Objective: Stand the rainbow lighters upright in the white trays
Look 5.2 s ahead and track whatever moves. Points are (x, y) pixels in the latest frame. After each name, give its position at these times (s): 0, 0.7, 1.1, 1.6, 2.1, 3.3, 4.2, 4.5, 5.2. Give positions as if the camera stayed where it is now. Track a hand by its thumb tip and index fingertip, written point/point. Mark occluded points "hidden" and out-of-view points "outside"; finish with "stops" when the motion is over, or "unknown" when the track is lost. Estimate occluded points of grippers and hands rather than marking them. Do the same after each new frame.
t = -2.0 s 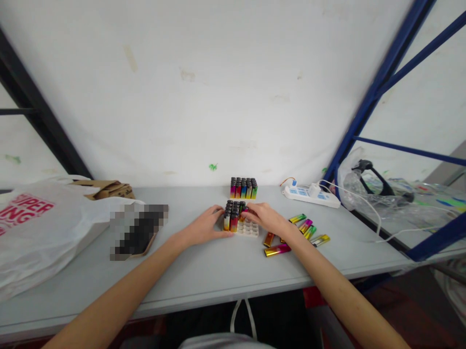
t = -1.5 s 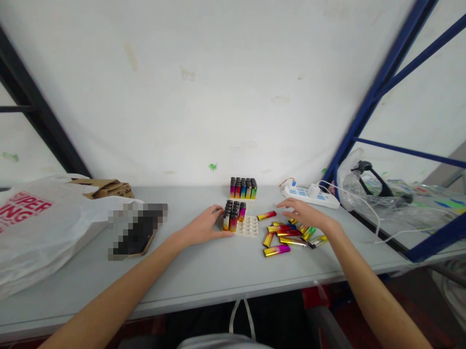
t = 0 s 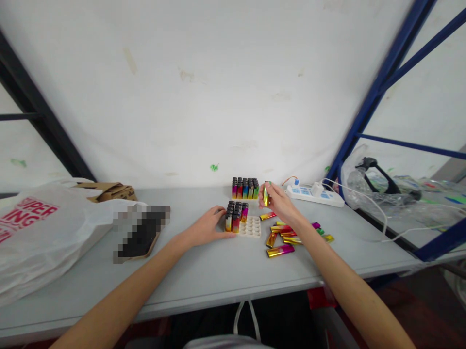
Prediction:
green and gold lighter: (266, 197) (264, 203) (255, 216) (244, 216) (244, 216) (244, 216) (244, 216) hidden hidden
magenta and gold lighter: (310, 228) (310, 228) (310, 228) (310, 228) hidden (263, 199) (255, 213) (247, 218) (245, 216)
right hand: (266, 184)/(262, 193) (254, 200)/(260, 210) (248, 209)/(257, 217) (241, 217)/(251, 221) (311, 224)/(304, 217) (254, 193)/(263, 206) (246, 212)/(255, 219) (244, 216)/(251, 220) (288, 221)/(285, 220)

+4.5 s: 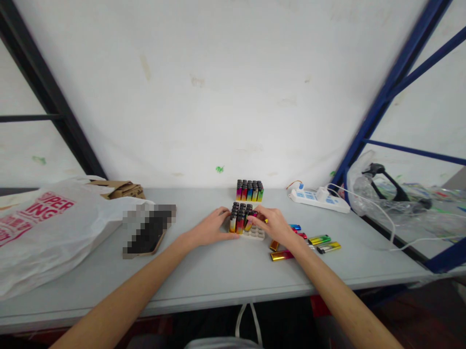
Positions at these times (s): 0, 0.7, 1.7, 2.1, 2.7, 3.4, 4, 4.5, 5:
magenta and gold lighter: (283, 256) (283, 256) (267, 206) (264, 210) (262, 215) (248, 223) stops
silver and gold lighter: (330, 248) (330, 248) (330, 248) (330, 248) (330, 248) (330, 248) (330, 247) (311, 235) (305, 234)
green and gold lighter: (320, 239) (320, 239) (320, 239) (320, 239) (320, 239) (320, 239) (321, 239) (304, 231) (300, 229)
right hand: (248, 218)/(255, 222) (292, 225)/(289, 223) (267, 193)/(260, 200) (254, 205)/(262, 218) (255, 212)/(260, 220) (243, 229)/(255, 230) (321, 245)/(313, 233) (308, 235)/(302, 228) (309, 237)/(302, 227)

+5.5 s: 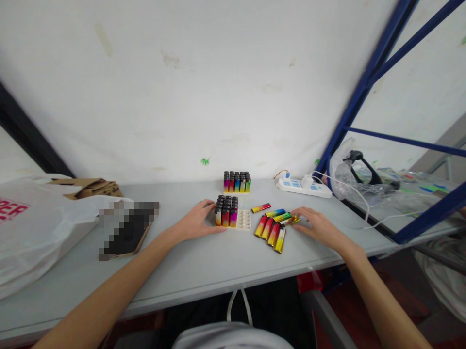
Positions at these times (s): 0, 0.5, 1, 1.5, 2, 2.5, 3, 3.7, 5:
silver and gold lighter: (290, 221) (297, 215) (255, 186) (249, 197) (245, 200) (242, 203) stops
red and gold lighter: (261, 207) (261, 207) hidden hidden hidden hidden hidden hidden (261, 198)
right hand: (295, 224)/(290, 217) (295, 221)/(292, 216) (253, 187)/(251, 189) (242, 195)/(252, 207) unknown

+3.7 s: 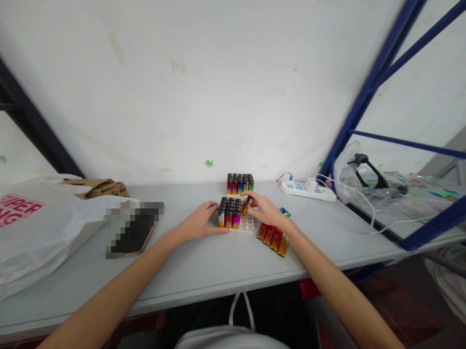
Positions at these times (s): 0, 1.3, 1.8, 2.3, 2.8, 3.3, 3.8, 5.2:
red and gold lighter: hidden (264, 200) (262, 190) (262, 194) (261, 198) (251, 210) (244, 210) (244, 209)
green and gold lighter: (286, 214) (286, 214) (286, 214) (286, 214) (286, 214) (286, 214) (286, 214) (273, 198)
right hand: (249, 209)/(239, 196) (267, 200)/(267, 197) (264, 180)/(260, 184) unknown

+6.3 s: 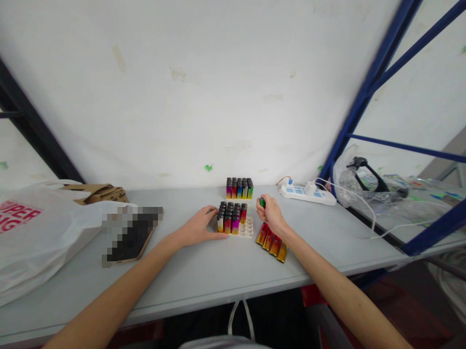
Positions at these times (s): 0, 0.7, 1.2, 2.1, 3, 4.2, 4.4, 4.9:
green and gold lighter: (262, 203) (250, 218) (244, 218) (243, 217) (243, 217) (243, 217) hidden hidden
red and gold lighter: (275, 246) (275, 246) (275, 246) (273, 212) (262, 203) (247, 220) stops
right hand: (259, 193)/(264, 209) (246, 210)/(253, 213) (241, 219)/(248, 218) (269, 219)/(268, 208) (253, 197)/(257, 209) (245, 216)/(254, 223) (244, 221)/(253, 227) (243, 220)/(252, 228)

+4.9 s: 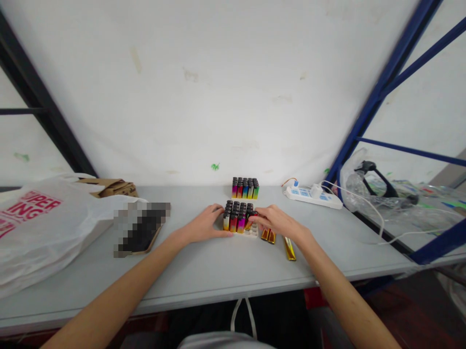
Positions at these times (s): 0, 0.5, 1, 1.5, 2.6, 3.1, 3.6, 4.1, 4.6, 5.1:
red and gold lighter: (272, 236) (272, 236) (273, 230) (267, 204) (269, 205) (259, 224) (250, 225) stops
blue and gold lighter: (274, 214) (274, 214) (274, 214) (274, 214) (274, 214) (274, 214) (274, 214) (277, 215) (266, 198) (268, 196)
right hand: (249, 219)/(257, 227) (256, 226)/(260, 227) (268, 239)/(267, 218) (265, 206)/(267, 186) (260, 202)/(267, 213) (256, 216)/(267, 227) (247, 228)/(254, 231) (276, 216)/(277, 213) (265, 194)/(264, 197) (258, 192)/(264, 204)

